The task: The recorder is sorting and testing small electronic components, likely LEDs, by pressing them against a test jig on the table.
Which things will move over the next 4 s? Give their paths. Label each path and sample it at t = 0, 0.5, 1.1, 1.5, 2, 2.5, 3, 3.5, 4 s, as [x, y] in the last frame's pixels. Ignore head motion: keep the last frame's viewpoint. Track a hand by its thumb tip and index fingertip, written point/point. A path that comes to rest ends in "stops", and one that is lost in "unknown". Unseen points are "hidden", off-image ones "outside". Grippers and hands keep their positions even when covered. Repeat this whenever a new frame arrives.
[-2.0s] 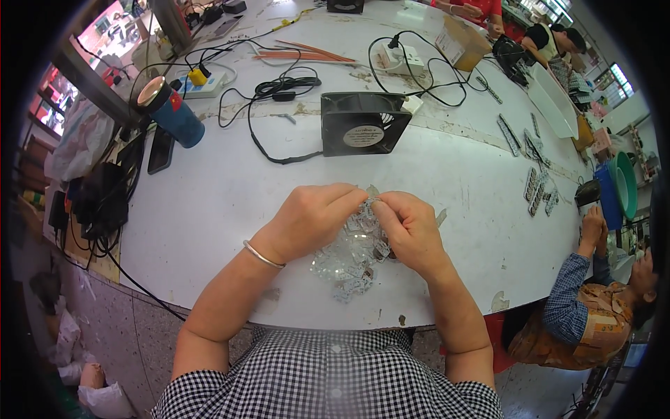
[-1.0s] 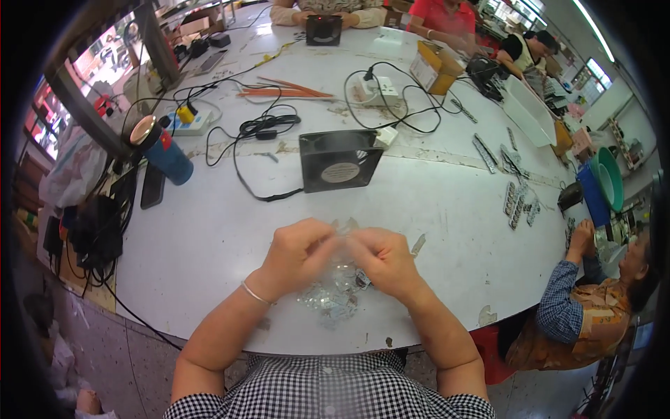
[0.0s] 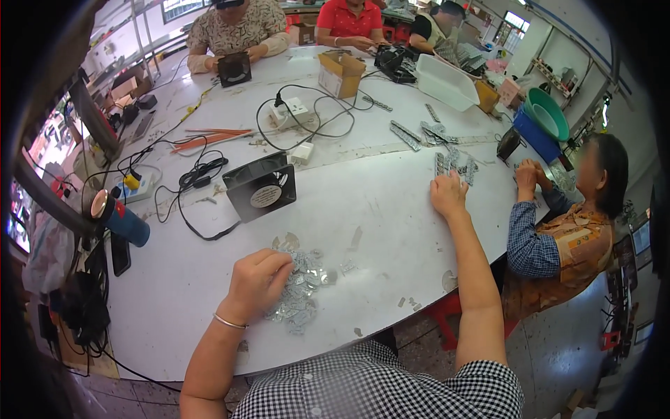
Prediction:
strip of small LED circuit boards: [440, 166] [367, 228] [352, 224] [295, 250] [289, 244] [280, 239] [251, 239] [269, 243] [285, 246]
silver coin cell battery: hidden hidden hidden hidden [305, 207] [303, 225] [300, 231] [296, 236] [292, 242]
pile of small silver circuit boards: [298, 285] [304, 290] [302, 293] [285, 295] stops
left hand: [287, 266]/[287, 263] [306, 275]/[306, 251] [314, 279]/[311, 241] [285, 270]/[283, 251] [270, 276]/[271, 256] [271, 249]/[273, 233] [242, 239]/[236, 220] [274, 266]/[281, 246] [275, 263]/[280, 251]
right hand: [434, 184]/[438, 186] [400, 229]/[401, 227] [364, 214]/[366, 215] [302, 216]/[304, 213] [304, 208]/[302, 211] [306, 223]/[300, 231] [290, 276]/[289, 278] [290, 270]/[288, 268] [299, 247]/[294, 244]

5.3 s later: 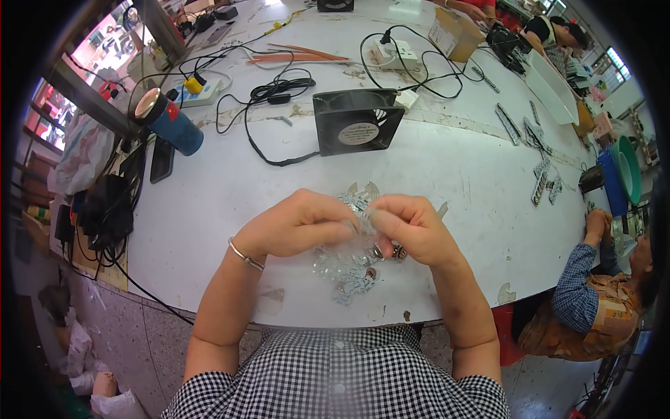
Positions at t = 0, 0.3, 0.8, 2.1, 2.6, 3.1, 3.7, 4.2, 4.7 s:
strip of small LED circuit boards: [363, 220] [367, 202] [367, 202] [364, 193] [356, 208] [356, 214] [366, 217] [368, 200] [368, 200]
left hand: [344, 228]/[349, 230] [350, 209]/[361, 191] [351, 209]/[358, 193] [353, 206]/[355, 188] [359, 228]/[371, 174] [367, 232]/[378, 183] [350, 235]/[357, 228] [351, 213]/[362, 192] [350, 208]/[358, 192]
right hand: [371, 217]/[366, 226] [377, 202]/[370, 205] [376, 205]/[369, 207] [377, 197]/[367, 198] [374, 213]/[369, 209] [363, 226]/[365, 226] [376, 213]/[363, 220] [377, 203]/[370, 203] [376, 203]/[369, 203]

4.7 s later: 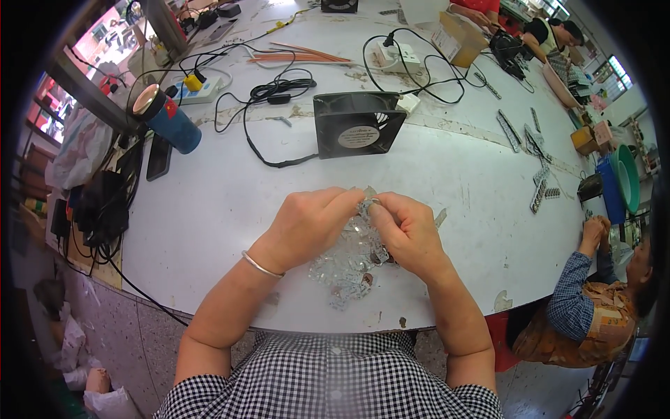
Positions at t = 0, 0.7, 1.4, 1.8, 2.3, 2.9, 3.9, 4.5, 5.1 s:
strip of small LED circuit boards: [366, 205] [368, 211] [354, 222] [362, 228] [367, 204] [367, 206] [356, 180] [358, 197] hidden
silver coin cell battery: [375, 202] hidden hidden hidden [376, 199] [374, 202] [365, 176] hidden hidden
left hand: [348, 212]/[356, 196] [354, 223]/[363, 202] [360, 240]/[377, 191] [352, 249]/[349, 240] [351, 215]/[363, 197] [349, 214]/[358, 198] [342, 192]/[346, 181] [351, 204]/[350, 198] [351, 228]/[355, 185]
right hand: [374, 208]/[367, 207] [387, 205]/[382, 199] [364, 228]/[364, 228] [371, 231]/[363, 239] [378, 206]/[372, 204] [374, 210]/[370, 210] [364, 182]/[360, 181] [367, 201]/[362, 203] [377, 206]/[375, 207]

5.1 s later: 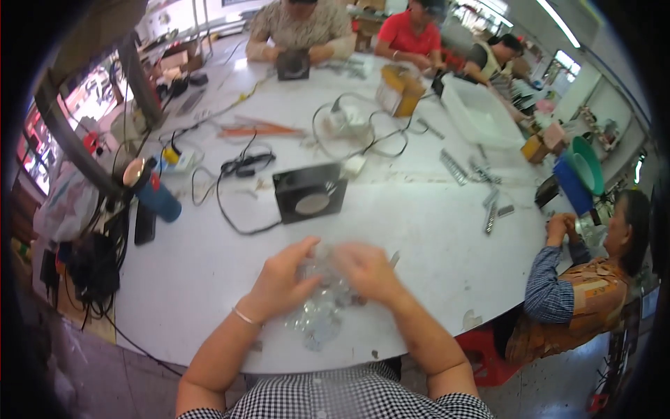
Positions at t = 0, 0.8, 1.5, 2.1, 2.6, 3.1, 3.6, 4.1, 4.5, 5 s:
left hand: [318, 278]/[317, 241] [329, 283]/[334, 232] [321, 265]/[319, 268] [318, 274]/[321, 278] [312, 261]/[320, 248] [316, 268]/[322, 252] [318, 264]/[318, 254] [322, 267]/[320, 255] [312, 270]/[327, 242] [312, 270]/[330, 232]
right hand: [337, 256]/[337, 258] [322, 279]/[322, 280] [336, 257]/[333, 258] [340, 267]/[335, 274] [339, 258]/[333, 259] [337, 260]/[332, 261] [338, 253]/[333, 258] [339, 252]/[333, 258] [345, 251]/[338, 253] [335, 263]/[332, 266]

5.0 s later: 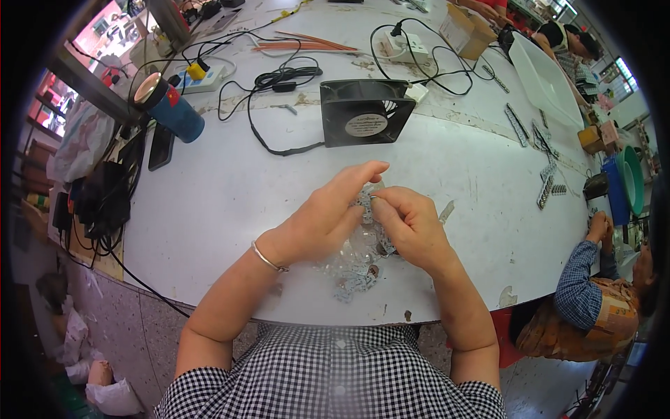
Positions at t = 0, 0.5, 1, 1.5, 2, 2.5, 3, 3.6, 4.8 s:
silver coin cell battery: [375, 196] [380, 200] [379, 207] [386, 191] [383, 194] [388, 188] [387, 188] [376, 196] [382, 193]
left hand: [351, 208]/[382, 164] [357, 209]/[364, 196] [362, 217]/[360, 225] [359, 204]/[372, 185] [356, 206]/[369, 191] [364, 205]/[370, 192] [353, 203]/[377, 175] [352, 205]/[379, 169] [358, 204]/[369, 186]
right hand: [380, 203]/[375, 205] [384, 204]/[382, 203] [379, 211]/[375, 223] [386, 195]/[382, 202] [382, 198]/[380, 205] [388, 188]/[381, 195] [396, 189]/[388, 187] [380, 197]/[368, 201] [384, 198]/[381, 199]

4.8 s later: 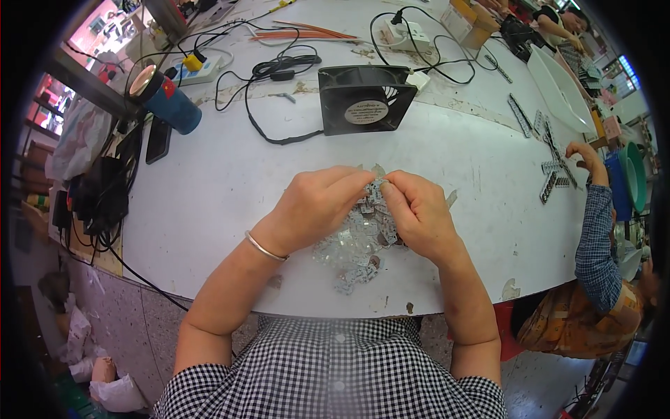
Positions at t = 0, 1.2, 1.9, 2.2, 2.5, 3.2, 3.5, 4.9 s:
strip of small LED circuit boards: hidden hidden [540, 218] [489, 171] [486, 183] [490, 176] [507, 157] [354, 194]
strip of small LED circuit boards: hidden hidden [555, 216] [534, 203] [532, 175] stops
silver coin cell battery: [384, 182] [420, 151] hidden hidden hidden hidden hidden [399, 232]
pile of small silver circuit boards: [354, 244] [354, 244] [385, 232] [359, 216] [352, 225] [348, 215] [341, 212] [336, 249]
left hand: [359, 193]/[370, 175] [357, 193]/[356, 167] [367, 259]/[373, 203] [409, 254]/[419, 213] [382, 260]/[392, 219] [377, 278]/[392, 240] [380, 293]/[392, 246] [345, 177]/[346, 145]
right hand: [385, 187]/[382, 189] [424, 153]/[420, 152] [508, 194]/[507, 198] [451, 194]/[451, 188] [498, 195]/[496, 191] [486, 183]/[487, 184] [506, 164]/[506, 171] [401, 234]/[385, 232]

